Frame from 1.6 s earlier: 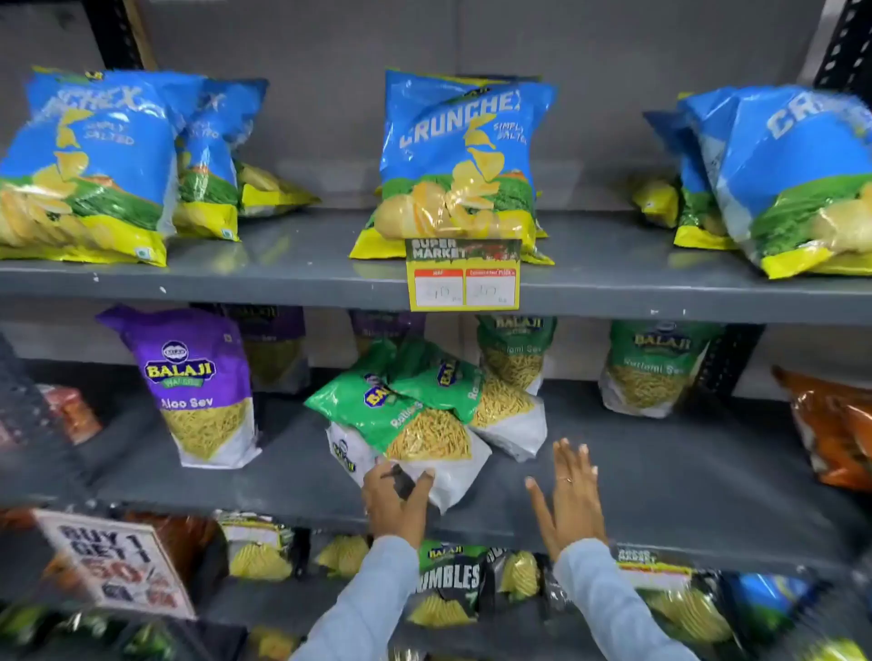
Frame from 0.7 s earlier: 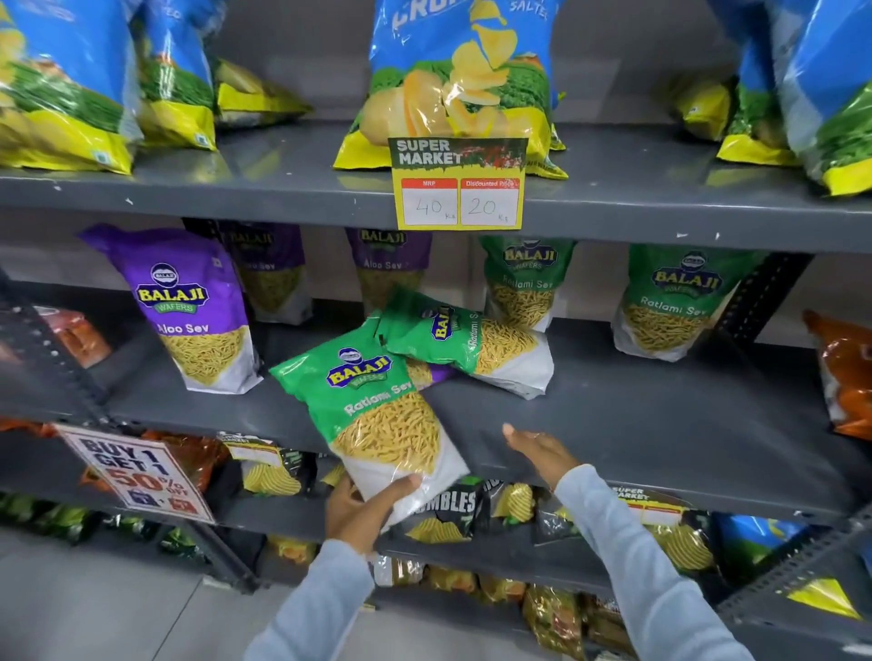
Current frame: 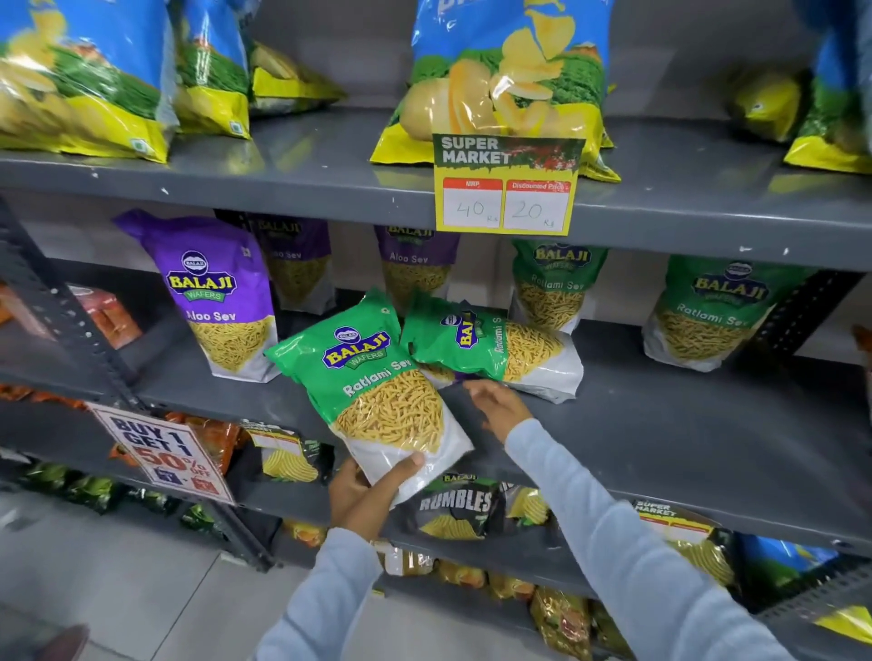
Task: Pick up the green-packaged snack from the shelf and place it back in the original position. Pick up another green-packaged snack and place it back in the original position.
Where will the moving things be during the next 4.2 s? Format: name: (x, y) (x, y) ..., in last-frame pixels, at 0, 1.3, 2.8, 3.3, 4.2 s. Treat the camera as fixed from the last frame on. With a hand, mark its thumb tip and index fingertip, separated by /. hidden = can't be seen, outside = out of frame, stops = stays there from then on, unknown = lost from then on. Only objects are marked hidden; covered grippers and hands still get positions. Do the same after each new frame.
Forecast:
green Ratlami Sev pouch: (375, 395) (504, 440) (797, 384) stops
green Ratlami Sev pouch: (493, 348) (493, 348) (493, 348) (506, 329) (483, 422)
left hand: (420, 464)/(396, 444) (487, 557)/(478, 493) (755, 473)/(700, 400) (532, 349)/(493, 389) (458, 490)/(448, 472)
right hand: (470, 393)/(459, 389) (529, 585)/(535, 502) (762, 461)/(789, 462) (605, 478)/(613, 483) (517, 532)/(525, 496)

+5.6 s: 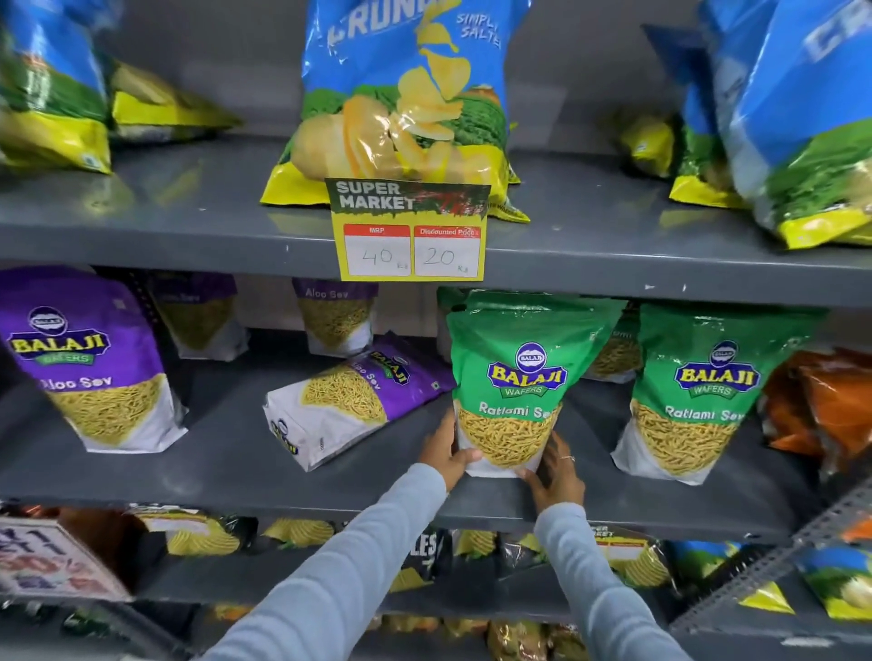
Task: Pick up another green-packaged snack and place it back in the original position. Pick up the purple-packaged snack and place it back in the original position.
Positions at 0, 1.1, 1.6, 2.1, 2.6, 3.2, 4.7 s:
purple Aloo Sev pouch: (354, 399) (364, 412) (358, 467) (342, 473) (327, 408) (309, 363) (289, 367)
left hand: (480, 454)/(460, 405) (329, 423)/(298, 410) (339, 523)/(315, 502) (320, 602)/(294, 524) (310, 530)/(283, 467) (293, 448)/(272, 422) (300, 486)/(259, 446)
right hand: (519, 478)/(543, 436) (377, 514)/(401, 498) (365, 535)/(386, 516) (388, 593)/(400, 514) (363, 531)/(384, 451) (338, 446)/(361, 405) (462, 499)/(466, 482)

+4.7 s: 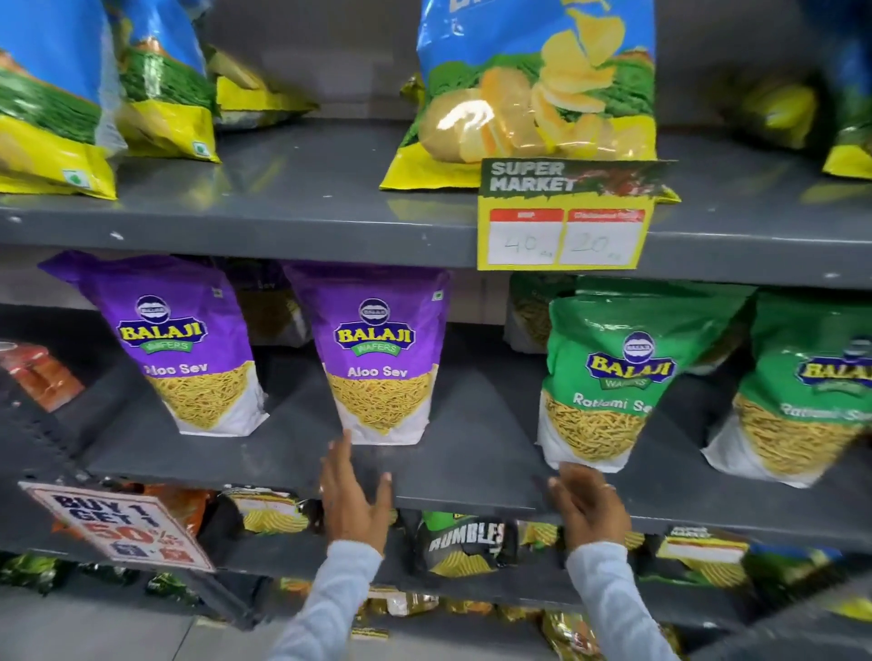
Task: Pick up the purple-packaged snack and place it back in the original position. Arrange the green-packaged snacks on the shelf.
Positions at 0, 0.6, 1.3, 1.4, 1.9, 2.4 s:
green Ratlami Sev pouch: (804, 391) (804, 391) (804, 391) (804, 391) (804, 382) (783, 388)
green Ratlami Sev pouch: (620, 377) (586, 375) stops
left hand: (388, 474)/(348, 434) (550, 457)/(523, 426) (548, 464)/(514, 414) (557, 463)/(510, 433) (708, 559)/(661, 500) (675, 591)/(642, 503)
right hand: (552, 493)/(558, 477) (574, 462)/(599, 431) (591, 468)/(629, 427) (633, 482)/(687, 442) (722, 449)/(833, 430) (715, 462)/(825, 422)

